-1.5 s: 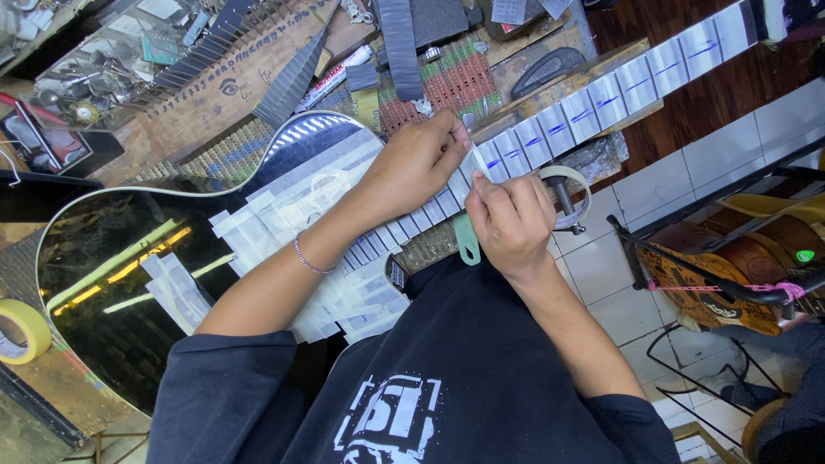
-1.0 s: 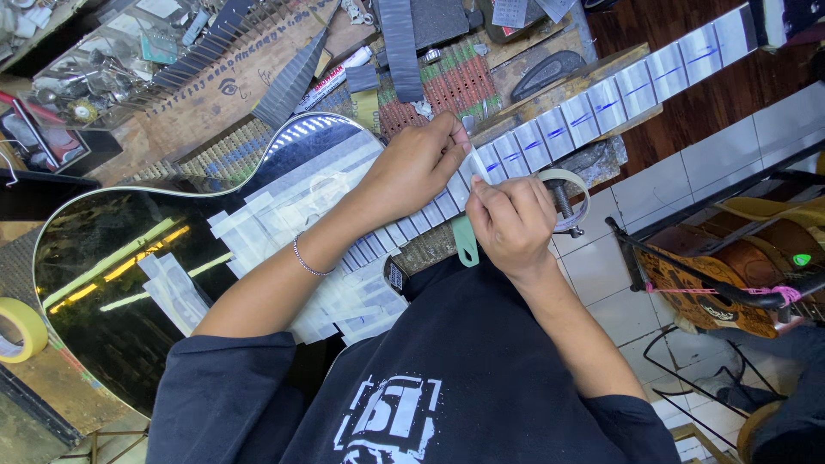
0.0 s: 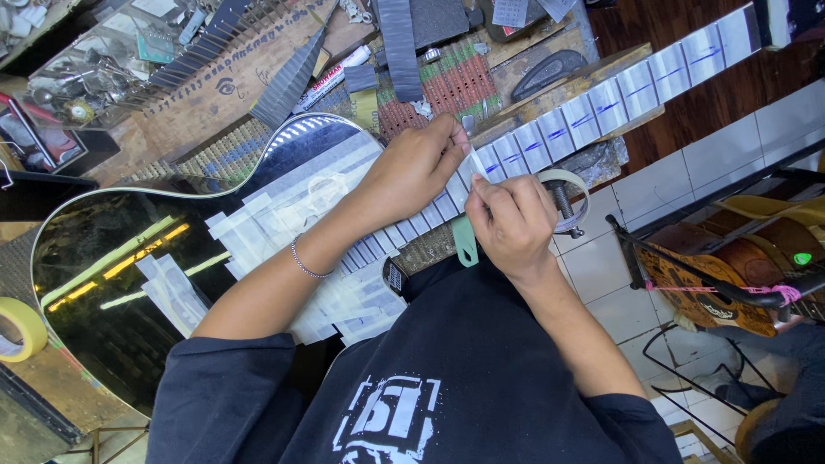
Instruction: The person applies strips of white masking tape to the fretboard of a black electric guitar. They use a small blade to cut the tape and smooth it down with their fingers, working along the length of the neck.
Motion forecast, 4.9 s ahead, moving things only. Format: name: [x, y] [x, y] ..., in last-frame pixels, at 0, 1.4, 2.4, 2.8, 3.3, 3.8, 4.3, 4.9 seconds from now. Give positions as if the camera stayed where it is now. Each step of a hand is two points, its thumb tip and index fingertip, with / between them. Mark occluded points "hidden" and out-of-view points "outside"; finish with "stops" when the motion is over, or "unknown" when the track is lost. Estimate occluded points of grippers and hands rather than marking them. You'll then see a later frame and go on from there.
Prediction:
small metal blade: [476, 177] [479, 182] [496, 216] [503, 218] [511, 220] [508, 219] [514, 225] [521, 227]
white masking tape strip: [470, 164] [475, 169] [475, 182] [477, 184] [477, 188] [477, 191] stops
left hand: [463, 146]/[461, 149] [464, 149]/[460, 149] [461, 149]/[461, 150] [462, 153]/[462, 151] [491, 199]/[513, 198] [498, 207]/[499, 206] [493, 175]/[490, 177] [458, 108]/[471, 110]
right hand: [481, 175]/[476, 184] [485, 181]/[481, 195] [500, 217]/[496, 223] [507, 224]/[502, 231] [515, 225]/[511, 227] [516, 225]/[513, 227] [517, 226]/[515, 227] [523, 228]/[527, 230]

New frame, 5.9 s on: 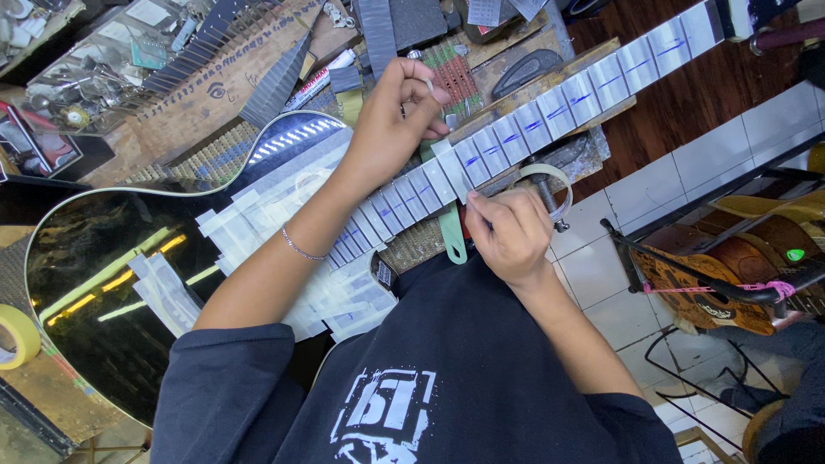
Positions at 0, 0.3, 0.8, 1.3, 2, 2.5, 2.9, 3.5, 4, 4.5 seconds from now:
small metal blade: [470, 189] [451, 166] [451, 159] [453, 158] [453, 162] [478, 155] [493, 156] [502, 148] [510, 148] [507, 157]
narrow masking tape offcut: [434, 98] [442, 100] [444, 102] [445, 103] [441, 102] [441, 102] [440, 110] [427, 95] [445, 113] [461, 131]
left hand: [426, 89]/[429, 80] [454, 145]/[442, 81] [450, 142]/[445, 85] [450, 141]/[444, 86] [447, 140]/[442, 86] [447, 146]/[446, 89] [449, 142]/[448, 98] [449, 135]/[426, 80] [472, 191]/[467, 129] [470, 191]/[469, 139]
right hand: [473, 191]/[475, 197] [454, 173]/[457, 187] [453, 168]/[457, 183] [455, 168]/[459, 184] [453, 169]/[456, 184] [481, 157]/[484, 167] [499, 167]/[505, 162] [506, 157]/[536, 143] [515, 153]/[544, 128] [511, 163]/[534, 130]

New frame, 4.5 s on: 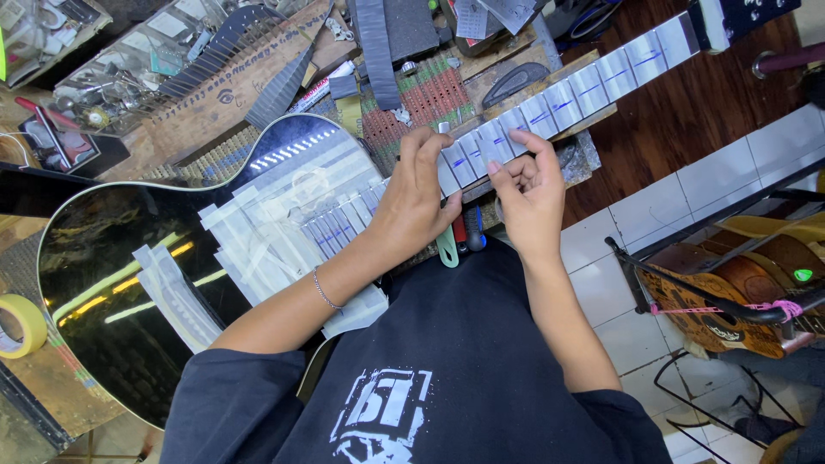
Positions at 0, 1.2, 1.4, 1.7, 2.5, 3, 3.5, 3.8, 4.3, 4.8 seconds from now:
small metal blade: [491, 157] [536, 152] hidden hidden hidden [436, 134] stops
narrow masking tape offcut: [443, 129] [418, 135] [421, 135] [423, 135] [333, 153] [328, 143] [315, 150] stops
left hand: [455, 189]/[450, 136] [418, 150]/[405, 114] [410, 153]/[402, 113] [398, 166]/[396, 115] [310, 186]/[320, 169] [308, 177]/[317, 156] [286, 188]/[269, 145] [263, 198]/[224, 129] [331, 228]/[316, 185] [351, 255]/[327, 201]
right hand: [495, 164]/[517, 132] [533, 154]/[543, 144] [530, 152]/[537, 145] [523, 160]/[535, 148] [425, 188]/[425, 181] [332, 207]/[311, 193] [321, 202]/[309, 179] [325, 200]/[313, 177] [357, 237]/[347, 206] [359, 247]/[342, 211]

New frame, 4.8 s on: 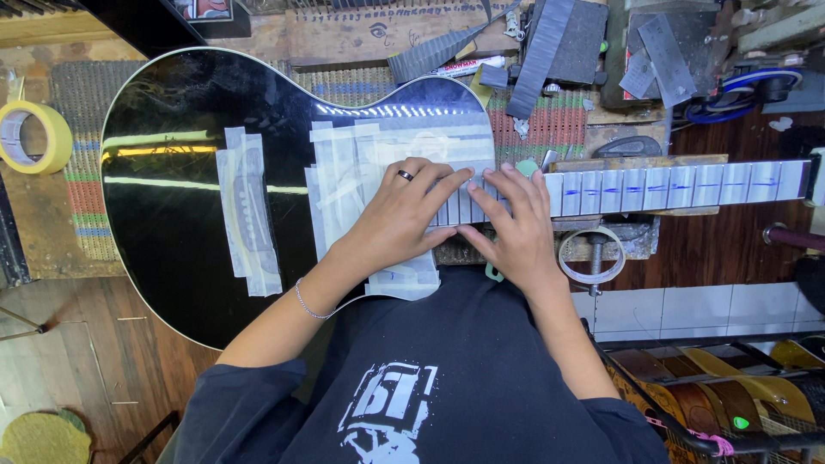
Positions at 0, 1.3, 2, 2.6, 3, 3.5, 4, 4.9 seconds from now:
left hand: [453, 230]/[469, 172] [458, 223]/[460, 154] [467, 227]/[472, 165] [480, 225]/[486, 173] stops
right hand: [457, 225]/[469, 186] [476, 228]/[463, 171] [477, 241]/[497, 185] [490, 235]/[504, 197] [533, 266]/[536, 246] [595, 265]/[609, 251] [603, 263]/[587, 284] [604, 253]/[631, 236]

